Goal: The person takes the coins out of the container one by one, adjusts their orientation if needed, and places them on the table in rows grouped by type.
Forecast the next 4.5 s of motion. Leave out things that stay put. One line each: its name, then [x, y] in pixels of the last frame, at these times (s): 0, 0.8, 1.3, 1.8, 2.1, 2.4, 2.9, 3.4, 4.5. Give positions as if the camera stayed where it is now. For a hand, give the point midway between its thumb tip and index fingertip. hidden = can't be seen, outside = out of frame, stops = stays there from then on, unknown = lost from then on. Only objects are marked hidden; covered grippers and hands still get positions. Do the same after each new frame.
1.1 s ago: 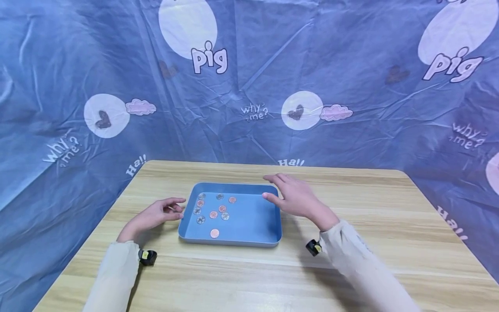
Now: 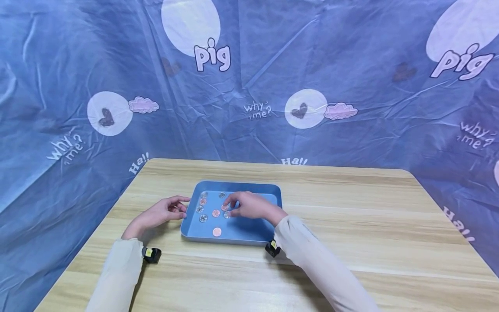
silver coin: [228, 215] [228, 215] [227, 214] [228, 216] [229, 215] [230, 216] [231, 214] [228, 207] [274, 180]
right hand: [230, 213] [231, 213] [230, 215] [230, 217] [231, 217] [233, 219] [234, 217] [234, 212] [276, 181]

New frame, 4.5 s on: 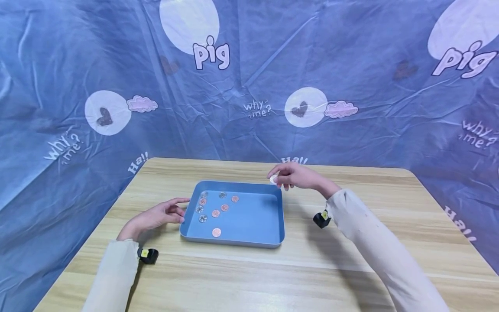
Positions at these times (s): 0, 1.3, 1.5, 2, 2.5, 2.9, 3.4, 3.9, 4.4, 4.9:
silver coin: [274, 179] [296, 201] stops
right hand: [276, 181] [302, 204] [301, 203] [302, 200] [289, 192] [260, 200] [232, 211] [220, 222] [217, 231] [217, 235]

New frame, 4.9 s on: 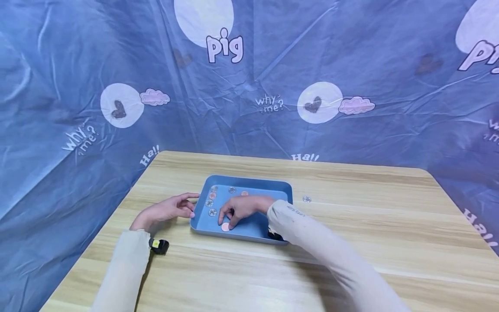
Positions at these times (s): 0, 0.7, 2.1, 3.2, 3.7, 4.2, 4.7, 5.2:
copper coin: [225, 227] [230, 226] [257, 199] [311, 208] [310, 212] stops
right hand: [227, 229] [232, 230] [262, 202] [316, 211] [316, 215] [315, 215] [313, 213] [305, 193]

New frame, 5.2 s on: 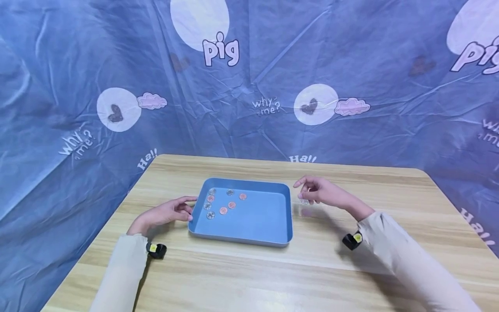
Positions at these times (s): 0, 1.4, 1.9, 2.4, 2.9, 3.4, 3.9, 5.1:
copper coin: [232, 205] [232, 205] [233, 206] [233, 205] [234, 207] [236, 209] [241, 200] [311, 205]
right hand: [303, 194] [235, 200] [235, 206] [235, 208] [237, 210] [238, 211] [244, 202] [316, 208]

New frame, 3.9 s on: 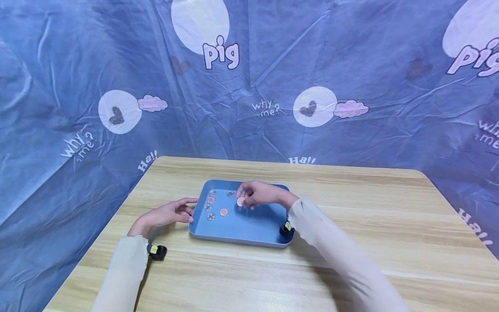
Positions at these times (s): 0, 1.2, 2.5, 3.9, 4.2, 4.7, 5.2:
copper coin: [241, 201] [310, 206] [316, 214] stops
right hand: [244, 203] [316, 209] [322, 217] [268, 182] [256, 184] [247, 194] [245, 197]

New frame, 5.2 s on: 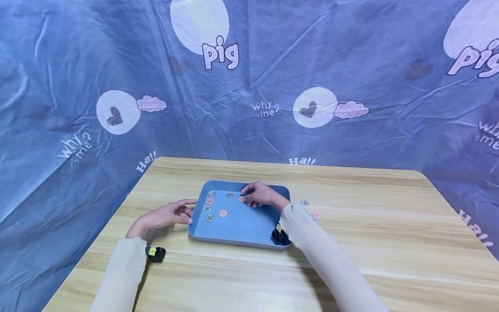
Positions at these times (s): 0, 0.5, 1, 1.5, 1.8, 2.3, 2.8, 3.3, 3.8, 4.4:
copper coin: [242, 198] [241, 199] [243, 200] [244, 203] [247, 202] [247, 193] [277, 184] [306, 192] [325, 207] [327, 215]
right hand: [244, 198] [244, 201] [245, 203] [247, 205] [249, 203] [249, 195] [280, 186] [310, 193] [330, 210] [331, 218]

